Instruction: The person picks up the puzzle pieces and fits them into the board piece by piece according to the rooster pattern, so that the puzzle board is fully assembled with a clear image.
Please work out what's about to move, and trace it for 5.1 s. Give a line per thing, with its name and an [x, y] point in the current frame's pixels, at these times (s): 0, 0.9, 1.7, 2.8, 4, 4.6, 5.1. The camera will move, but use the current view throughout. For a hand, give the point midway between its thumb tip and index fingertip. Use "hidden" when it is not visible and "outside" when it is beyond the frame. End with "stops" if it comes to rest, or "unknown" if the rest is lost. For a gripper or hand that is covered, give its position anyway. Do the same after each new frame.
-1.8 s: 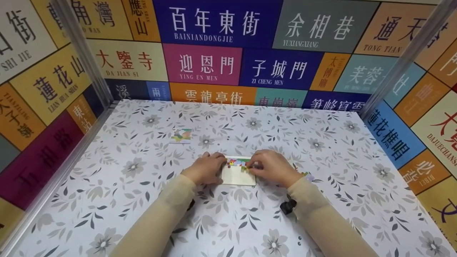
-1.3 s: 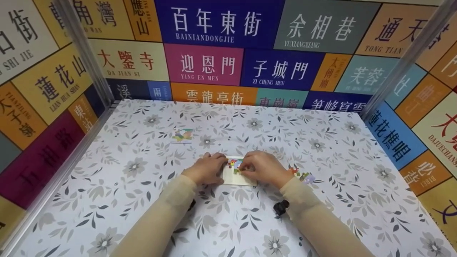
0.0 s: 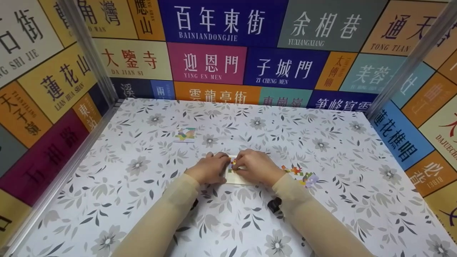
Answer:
right hand: [238, 167] [249, 164] [266, 164] [279, 163] [288, 167] stops

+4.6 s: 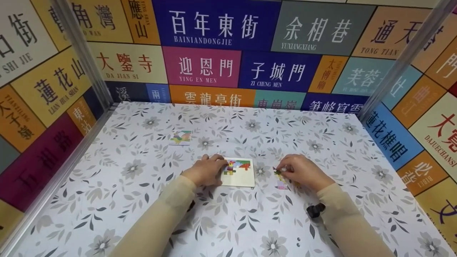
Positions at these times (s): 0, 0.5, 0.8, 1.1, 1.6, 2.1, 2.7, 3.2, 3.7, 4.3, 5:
dark green puzzle piece: [278, 173] [277, 175] [276, 174] [276, 174] [276, 173] [272, 172] [262, 172] [256, 172] [249, 171] [240, 171] [236, 172]
right hand: [283, 168] [282, 168] [282, 170] [281, 171] [282, 170] [278, 169] [268, 169] [262, 168] [255, 168] [248, 168] [243, 169]

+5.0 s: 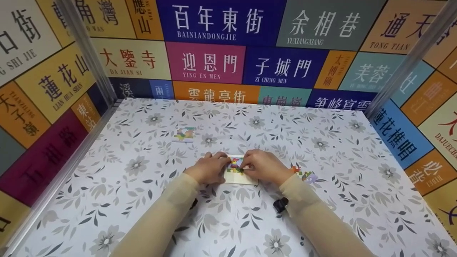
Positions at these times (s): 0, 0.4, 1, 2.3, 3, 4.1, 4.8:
right hand: [247, 166] [247, 166] [247, 167] [247, 167] [247, 167] [269, 166] [285, 164]

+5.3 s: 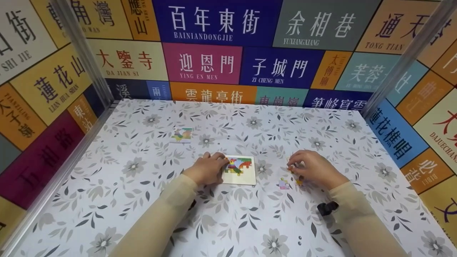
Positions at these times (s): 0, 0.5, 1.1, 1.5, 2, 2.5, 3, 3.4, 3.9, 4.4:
orange puzzle piece: [293, 168] [293, 169] [292, 168] [290, 165] [283, 166] [273, 167] [266, 167] [260, 168] [252, 168] [248, 168]
right hand: [294, 165] [299, 168] [300, 167] [297, 166] [291, 166] [282, 167] [275, 166] [268, 167] [261, 168] [255, 168]

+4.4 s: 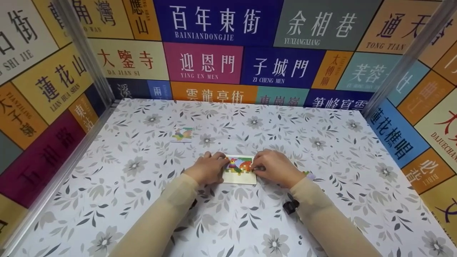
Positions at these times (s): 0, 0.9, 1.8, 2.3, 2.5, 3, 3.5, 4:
right hand: [256, 168] [253, 168] [256, 170] [271, 168] [277, 168] [282, 171] [288, 176] [290, 181]

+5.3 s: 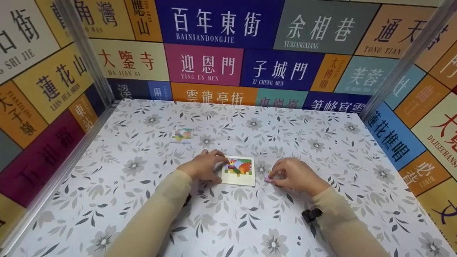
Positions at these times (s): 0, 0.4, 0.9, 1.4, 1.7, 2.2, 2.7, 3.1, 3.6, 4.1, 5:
lilac and pink puzzle piece: [268, 179] [259, 176] [246, 174] [239, 174] [233, 176] [229, 176] stops
right hand: [273, 177] [265, 174] [252, 173] [245, 174] [239, 175] [235, 175] [235, 176] [236, 176] [253, 173] [264, 172] [283, 168]

